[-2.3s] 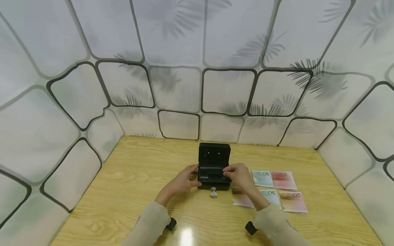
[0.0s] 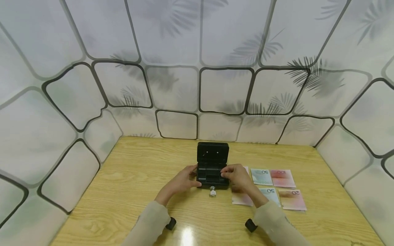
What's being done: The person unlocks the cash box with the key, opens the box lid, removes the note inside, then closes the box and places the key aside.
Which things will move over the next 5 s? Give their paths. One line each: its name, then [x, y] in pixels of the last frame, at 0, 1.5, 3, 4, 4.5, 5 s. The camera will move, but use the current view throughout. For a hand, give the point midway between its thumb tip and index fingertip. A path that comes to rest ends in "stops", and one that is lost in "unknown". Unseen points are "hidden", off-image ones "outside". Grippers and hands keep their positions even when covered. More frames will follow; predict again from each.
black cash box with hinged lid: [212, 163] [212, 163] [213, 164] [213, 172] stops
left hand: [200, 173] [195, 146] [199, 150] [201, 165] [201, 172] [201, 174]
right hand: [221, 174] [231, 146] [227, 151] [227, 166] [227, 173] [227, 176]

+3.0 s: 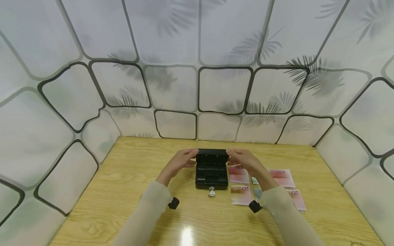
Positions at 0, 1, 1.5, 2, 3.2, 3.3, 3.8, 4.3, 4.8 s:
black cash box with hinged lid: [212, 164] [212, 172] stops
left hand: [198, 150] [200, 166] [200, 172] stops
right hand: [226, 151] [226, 166] [226, 173] [226, 176] [227, 184] [225, 186] [215, 192] [209, 196] [210, 196]

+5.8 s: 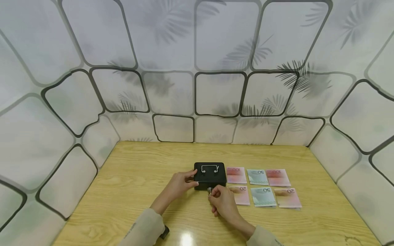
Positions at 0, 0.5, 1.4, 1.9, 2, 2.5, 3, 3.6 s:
small silver key: [210, 193] [210, 193] [212, 199] [207, 210] [207, 211] [207, 215] stops
right hand: [210, 197] [210, 198] [212, 202] [210, 211] [210, 213] stops

